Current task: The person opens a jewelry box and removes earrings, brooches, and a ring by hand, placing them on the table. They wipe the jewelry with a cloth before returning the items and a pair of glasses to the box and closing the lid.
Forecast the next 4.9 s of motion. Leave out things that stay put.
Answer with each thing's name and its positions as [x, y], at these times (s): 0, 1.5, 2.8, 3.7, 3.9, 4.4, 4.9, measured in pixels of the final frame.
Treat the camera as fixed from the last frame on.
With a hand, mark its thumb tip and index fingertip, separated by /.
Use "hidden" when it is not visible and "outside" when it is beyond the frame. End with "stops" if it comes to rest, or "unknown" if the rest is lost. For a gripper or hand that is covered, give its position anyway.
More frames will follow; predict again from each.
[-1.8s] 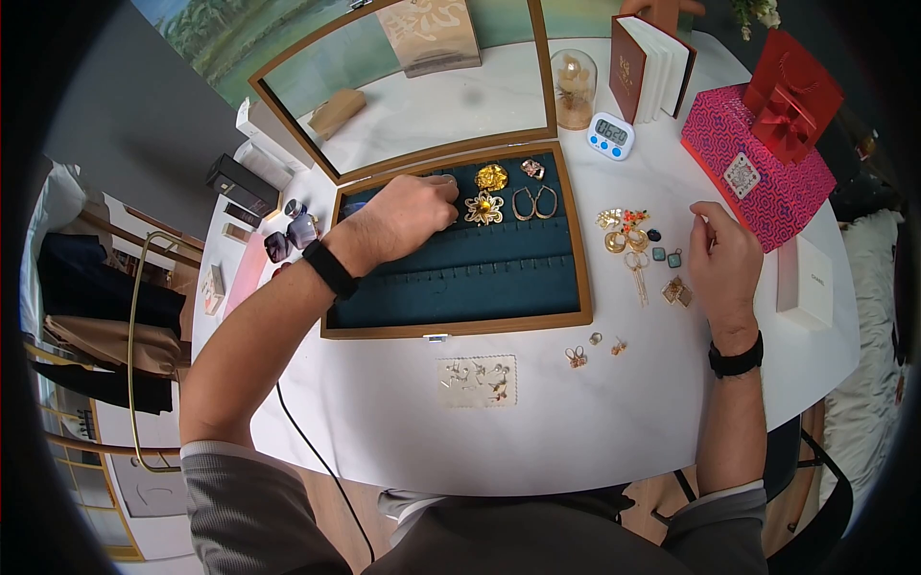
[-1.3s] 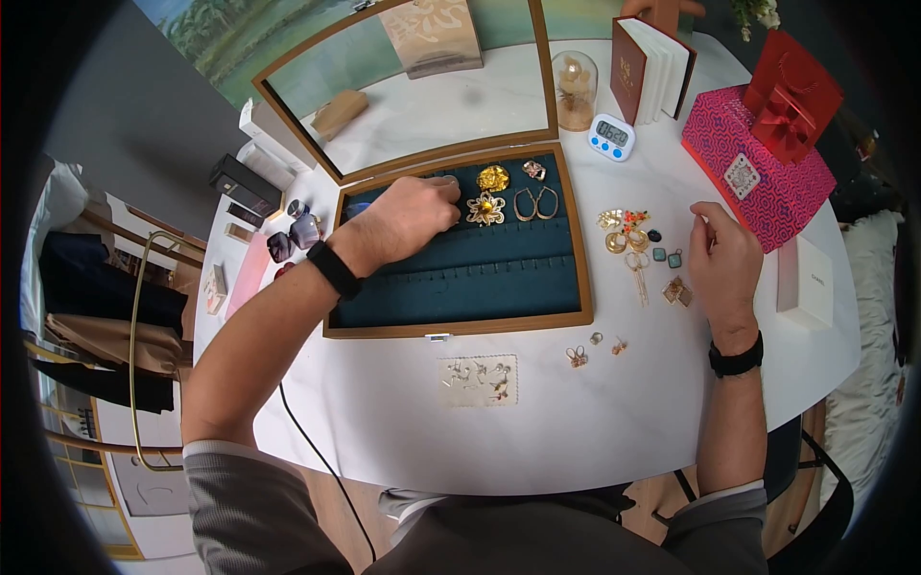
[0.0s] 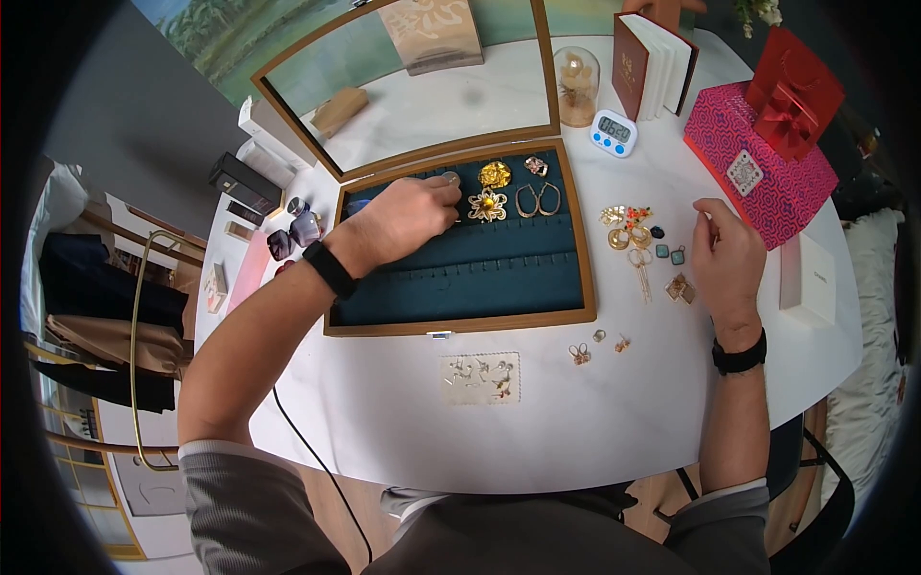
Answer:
left hand: [439, 225]/[439, 224] [439, 217]/[432, 196] [445, 220]/[450, 191] [445, 221]/[447, 199] [444, 219]/[445, 200] [470, 314]/[496, 298] [458, 324]/[471, 315]
right hand: [703, 217]/[699, 207] [612, 303]/[614, 272] unknown

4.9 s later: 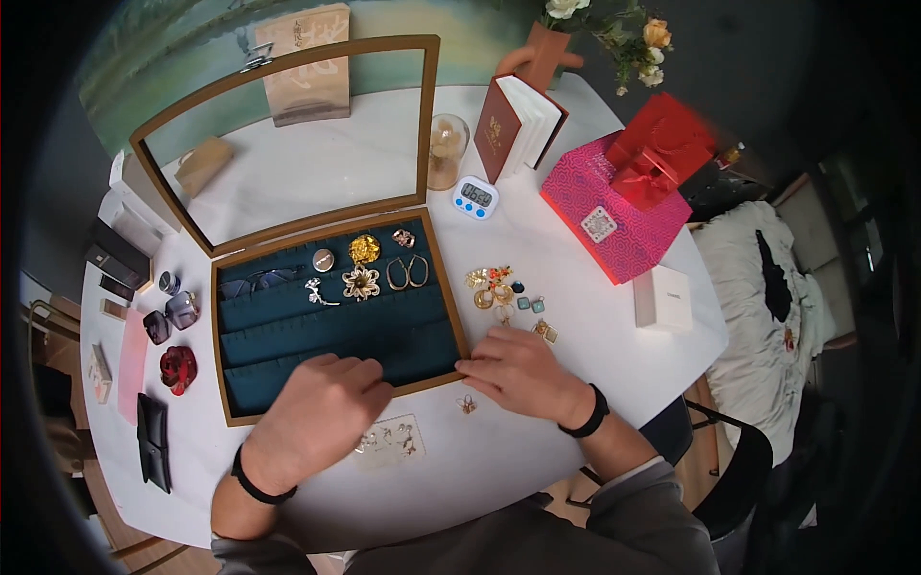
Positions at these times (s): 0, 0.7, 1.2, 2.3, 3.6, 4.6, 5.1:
red and orange floral brooch: [497, 273] [501, 271] [511, 259] [289, 294] stops
small pale gold brooch: [476, 277] [476, 277] [476, 277] [476, 277] [476, 277] [477, 235] [255, 305]
left hand: [367, 409]/[377, 399] [238, 331]/[235, 313] [235, 327]/[235, 300] [246, 322]/[266, 313] [233, 311]/[248, 304] [213, 300]/[220, 282] [220, 308]/[234, 300]
right hand: [470, 380]/[460, 367] [509, 276]/[496, 270] [516, 268]/[509, 260] [289, 308]/[286, 291] [493, 270]/[479, 255] [480, 246]/[478, 235] [263, 306]/[259, 297]

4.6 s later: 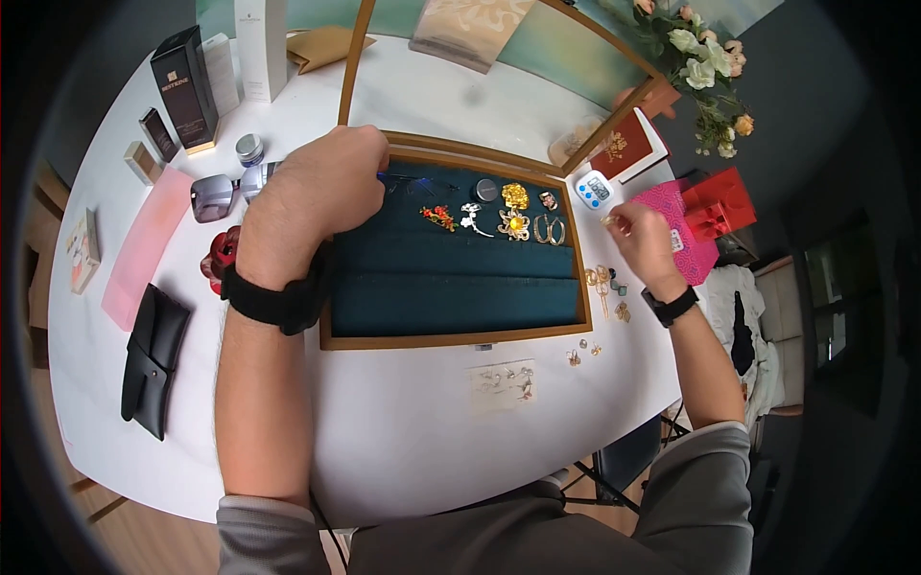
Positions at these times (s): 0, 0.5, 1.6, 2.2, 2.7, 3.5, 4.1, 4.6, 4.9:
small pale gold brooch: [610, 220] [409, 207] [399, 210] stops
dark oval gemstone jewel: [612, 273] [612, 273] [612, 273] [612, 273] [615, 267] [371, 212] stops
left hand: [361, 181]/[368, 166] [361, 195]/[374, 193] [376, 188]/[390, 181] [381, 189]/[401, 187] [368, 164]/[372, 158] [327, 202]/[333, 200] [328, 206]/[336, 203] [410, 177]/[404, 173] [504, 290]/[502, 283]
right hand: [610, 229]/[609, 220] [418, 211]/[414, 200] [623, 209]/[621, 200] [625, 276]/[621, 267] [613, 275]/[613, 269] [379, 220]/[375, 213] [368, 212]/[366, 209] [622, 225]/[623, 215] [641, 289]/[640, 281]

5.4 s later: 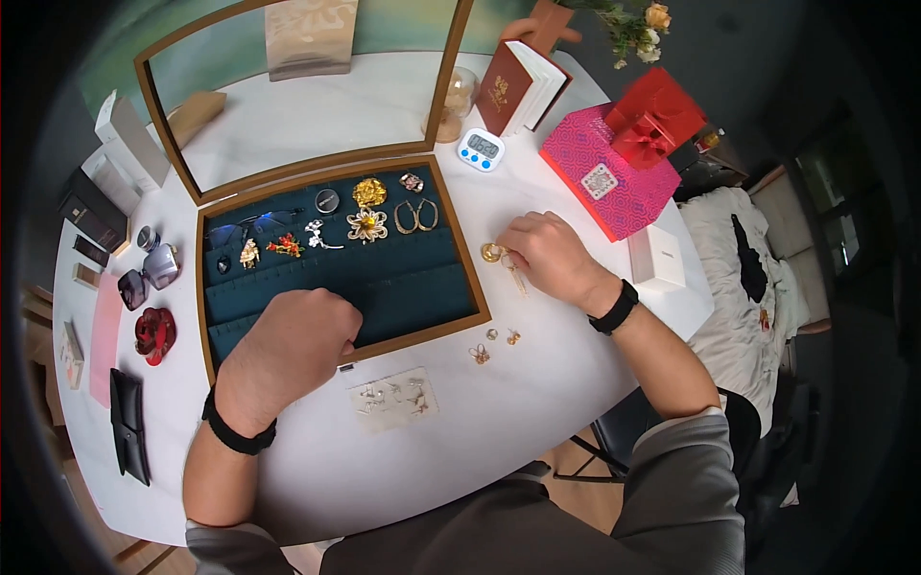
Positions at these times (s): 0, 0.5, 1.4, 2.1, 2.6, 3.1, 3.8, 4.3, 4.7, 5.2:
gold crescent hoop earring: [507, 250] [485, 248] [441, 246] stops
gold crescent hoop earring: [491, 252] [491, 252] [491, 252] [480, 248] [430, 247] [408, 255] stops
left hand: [340, 348]/[337, 346] [337, 343]/[331, 346] [342, 342]/[334, 343] [339, 340]/[331, 344] [351, 310]/[350, 311] [353, 300]/[354, 294] [408, 265]/[399, 245] [408, 265]/[400, 250] [439, 252]/[431, 233] [506, 263]/[515, 262]
right hand: [514, 252]/[506, 247] [511, 237]/[504, 234] [499, 217]/[493, 210] [491, 255]/[494, 252] [451, 253]/[457, 250] [450, 238]/[447, 228] [450, 241]/[449, 242] [448, 244]/[453, 242] [538, 168]/[546, 157] [553, 161]/[560, 156]

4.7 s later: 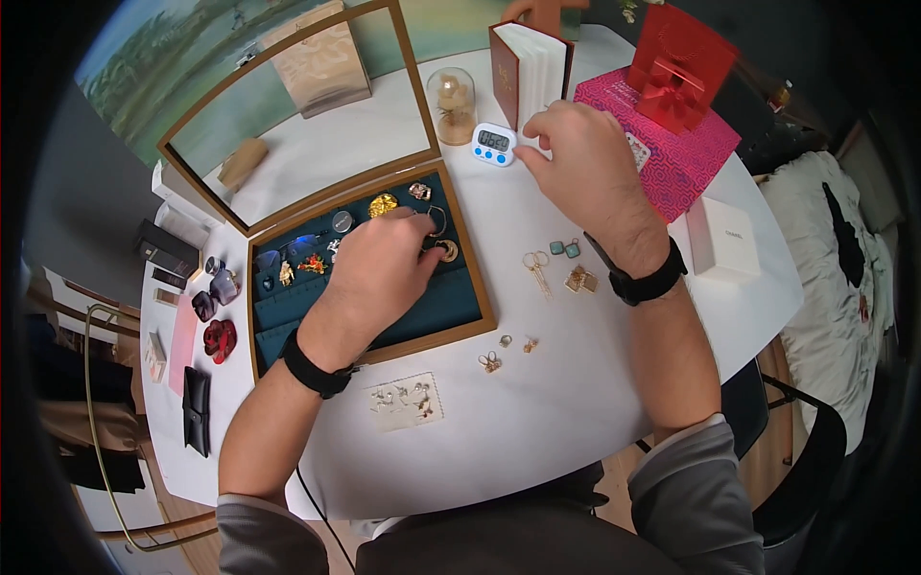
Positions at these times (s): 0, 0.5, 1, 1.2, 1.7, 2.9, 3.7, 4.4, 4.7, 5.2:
teal square earring: [557, 247] [557, 247] hidden hidden hidden [498, 217] hidden hidden hidden [363, 286]
left hand: [432, 259]/[424, 241] [519, 263]/[531, 260] [557, 249]/[576, 243] [555, 247]/[570, 243] [557, 246]/[567, 242] [478, 213]/[486, 206] [367, 299]/[370, 286] [382, 306]/[389, 285] [383, 321]/[392, 310] [362, 300]/[361, 289]
right hand: [522, 153]/[532, 138] [535, 141]/[546, 133] [539, 133]/[550, 127] [540, 134]/[549, 125] [540, 136]/[549, 127] [514, 145]/[528, 149] [390, 327]/[384, 312] [396, 310]/[399, 297] [393, 324]/[401, 321] [427, 284]/[430, 277]

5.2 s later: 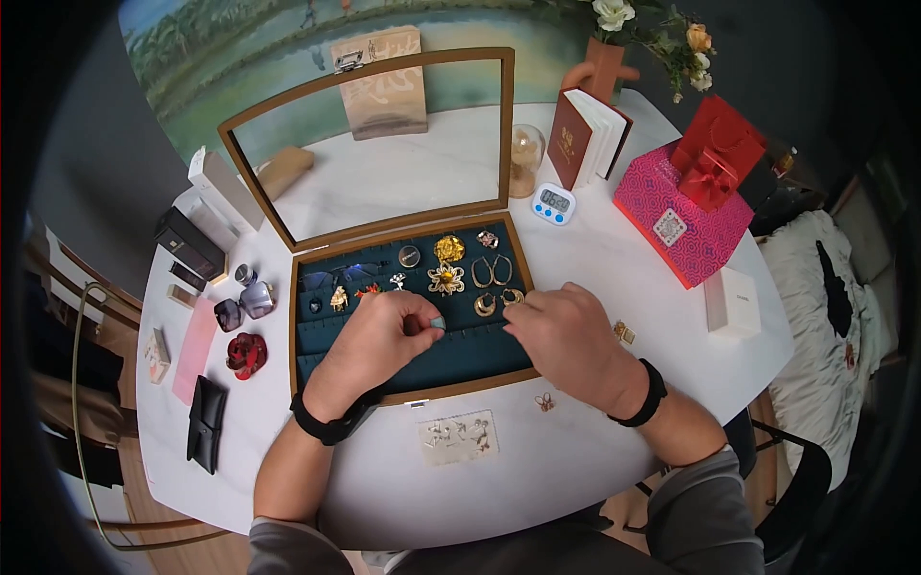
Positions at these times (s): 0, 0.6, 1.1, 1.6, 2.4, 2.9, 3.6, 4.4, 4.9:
teal square earring: [437, 323] [455, 309] [456, 309] hidden hidden hidden [456, 308] stops
teal square earring: hidden hidden hidden [525, 313] [519, 316] [474, 312] [427, 309] stops
left hand: [436, 337]/[435, 327] [454, 318]/[452, 304] [452, 320]/[449, 304] [496, 320]/[505, 296] [499, 321]/[502, 312] [459, 308]/[469, 307] [420, 297]/[428, 293] [429, 289]/[432, 285] [422, 291]/[427, 284]
right hand: [511, 329]/[517, 323] [550, 307]/[545, 309] [542, 302]/[544, 299] [518, 324]/[508, 264] [515, 328]/[533, 317] [517, 321]/[530, 317] [519, 333]/[522, 320] stops

